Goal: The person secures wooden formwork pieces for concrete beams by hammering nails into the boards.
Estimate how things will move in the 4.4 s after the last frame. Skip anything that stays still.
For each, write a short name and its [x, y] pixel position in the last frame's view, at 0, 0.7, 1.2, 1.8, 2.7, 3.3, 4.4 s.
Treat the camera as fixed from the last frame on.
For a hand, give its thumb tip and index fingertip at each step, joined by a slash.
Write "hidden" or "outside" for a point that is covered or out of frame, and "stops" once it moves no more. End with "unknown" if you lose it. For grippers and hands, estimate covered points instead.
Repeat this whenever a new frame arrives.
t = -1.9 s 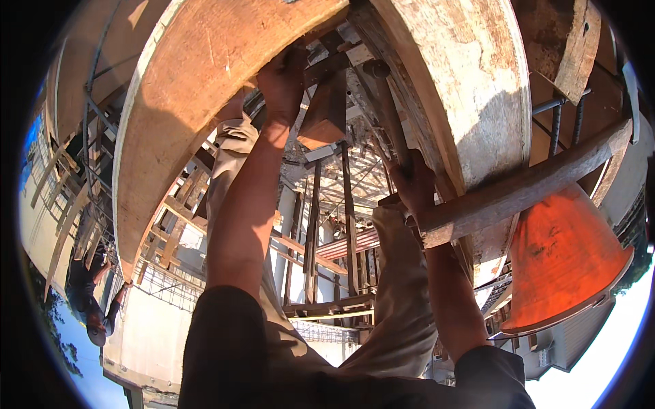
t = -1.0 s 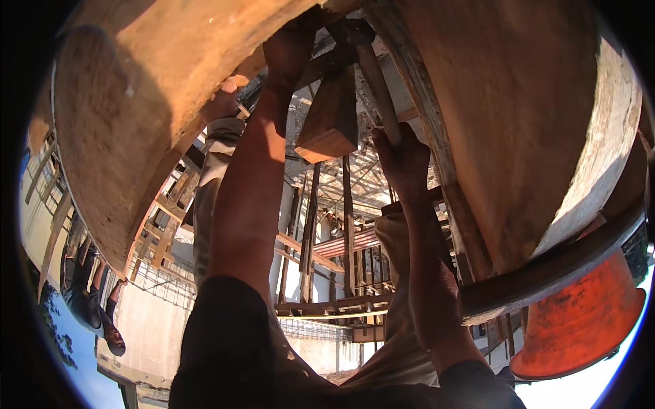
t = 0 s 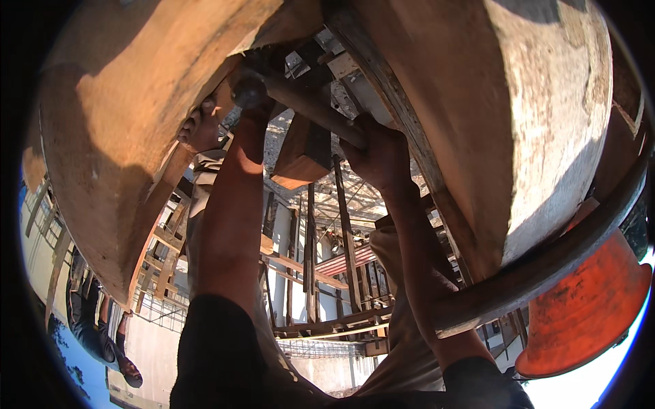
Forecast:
ball-peen hammer with wooden handle: [299, 102] [344, 118] [381, 191] [375, 152] [366, 99] [349, 63] [347, 53]
left hand: [279, 50]/[278, 43] [284, 109]/[289, 99] [172, 245]/[84, 168] [175, 267]/[117, 116] [126, 229]/[77, 113] [138, 235]/[75, 127] [134, 232]/[77, 127]
right hand: [346, 129]/[356, 125] [366, 164]/[378, 154] [376, 175]/[377, 174] [367, 101]/[353, 102] [376, 143]/[387, 136] [355, 97]/[369, 94] [359, 81]/[367, 78]

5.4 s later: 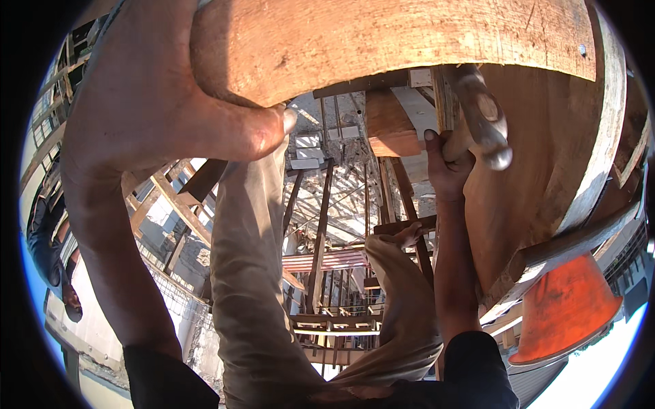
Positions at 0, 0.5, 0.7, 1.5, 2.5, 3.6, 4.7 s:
ball-peen hammer with wooden handle: [471, 125] [455, 101] [448, 108] [494, 168] [450, 122] [437, 105] [405, 348]
right hand: [428, 129]/[428, 140] [437, 110]/[439, 115] [426, 128]/[429, 135] [428, 116]/[432, 116] [426, 118]/[431, 118] [425, 110]/[430, 109] [380, 381]/[388, 368]

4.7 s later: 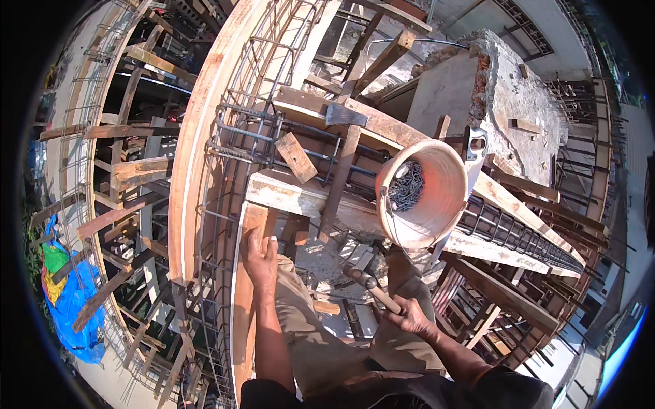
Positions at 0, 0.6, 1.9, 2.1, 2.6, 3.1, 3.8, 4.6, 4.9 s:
ball-peen hammer with wooden handle: [378, 292] [442, 287] [442, 283] [445, 280] [441, 280] [443, 281] [446, 282] [426, 301] [348, 230]
small steel nails: hidden hidden hidden hidden hidden [386, 188] [367, 215] [338, 255] [249, 243]
left hand: [273, 240]/[258, 227] [410, 181]/[412, 182] [428, 212]/[421, 200] [421, 216]/[417, 212] [392, 194]/[390, 183] [388, 192]/[384, 185] [386, 177]/[377, 177] [340, 254]/[337, 253] [252, 243]/[252, 240]
right hand: [383, 316]/[388, 308] [426, 310]/[427, 311] [425, 306]/[428, 308] [429, 307]/[427, 305] [426, 305]/[426, 307] [428, 306]/[430, 308] [433, 307]/[431, 307] [411, 319]/[416, 315] [349, 271]/[359, 264]

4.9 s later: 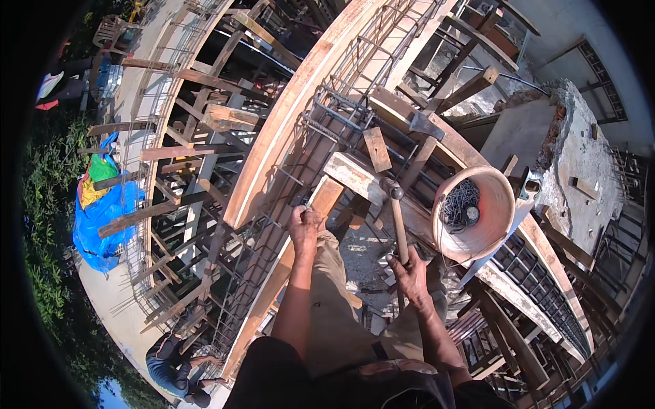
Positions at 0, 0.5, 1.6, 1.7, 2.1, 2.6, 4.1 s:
ball-peen hammer with wooden handle: [399, 223] [375, 166] [470, 233] [484, 248] [399, 168] [392, 156] [381, 163]
small steel nails: [308, 209] [322, 171] [301, 163] [304, 162] [270, 152] [258, 152] [254, 156]
left hand: [311, 210]/[311, 208] [321, 169]/[321, 168] [304, 163]/[303, 161] [306, 161]/[305, 159] [279, 156]/[277, 154] [262, 153]/[258, 151] [259, 158]/[255, 157]
right hand: [388, 259]/[398, 256] [367, 198]/[379, 197] [458, 266]/[470, 258] [462, 277]/[467, 274] [387, 198]/[395, 191] [376, 177]/[395, 161] [367, 184]/[386, 166]

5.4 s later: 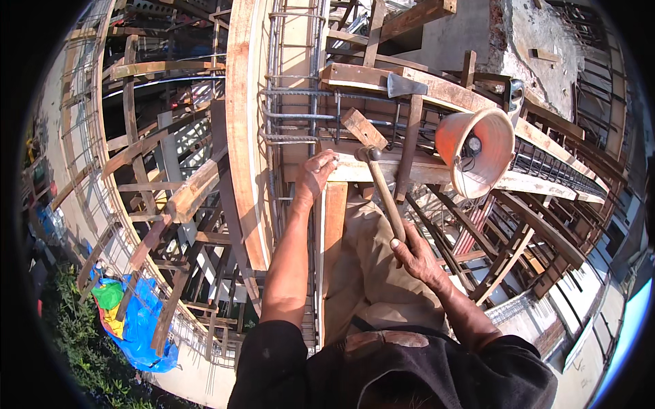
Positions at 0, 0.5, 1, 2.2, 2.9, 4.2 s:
ball-peen hammer with wooden handle: [384, 192] [371, 176] [389, 175] [366, 186] [384, 156] [398, 145]
right hand: [392, 242]/[395, 222] [387, 224]/[394, 208] [397, 224]/[403, 212] [385, 232]/[392, 217] [391, 220]/[402, 204] [395, 206]/[409, 197]

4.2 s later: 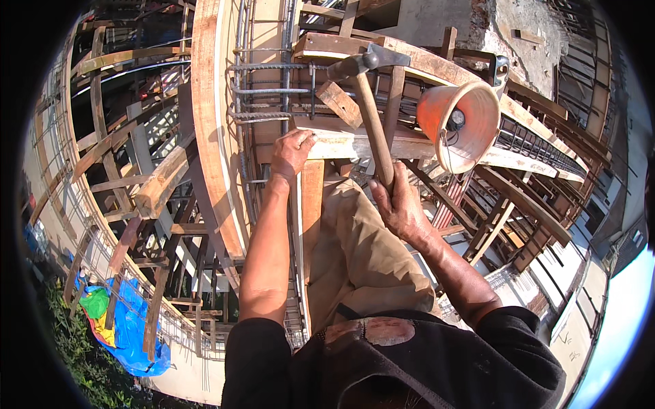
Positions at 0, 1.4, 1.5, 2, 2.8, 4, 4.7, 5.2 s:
ball-peen hammer with wooden handle: [372, 118] [362, 162] [358, 154] [411, 82] [359, 124] [346, 160] [498, 120] [356, 149]
left hand: [314, 139]/[311, 133] [332, 172]/[296, 151] stops
right hand: [373, 184]/[387, 173] [373, 214]/[381, 211] [372, 205]/[381, 204] [399, 169]/[404, 166] [380, 184]/[386, 185] [364, 199]/[372, 199] [403, 171]/[408, 174] [372, 194]/[380, 190]

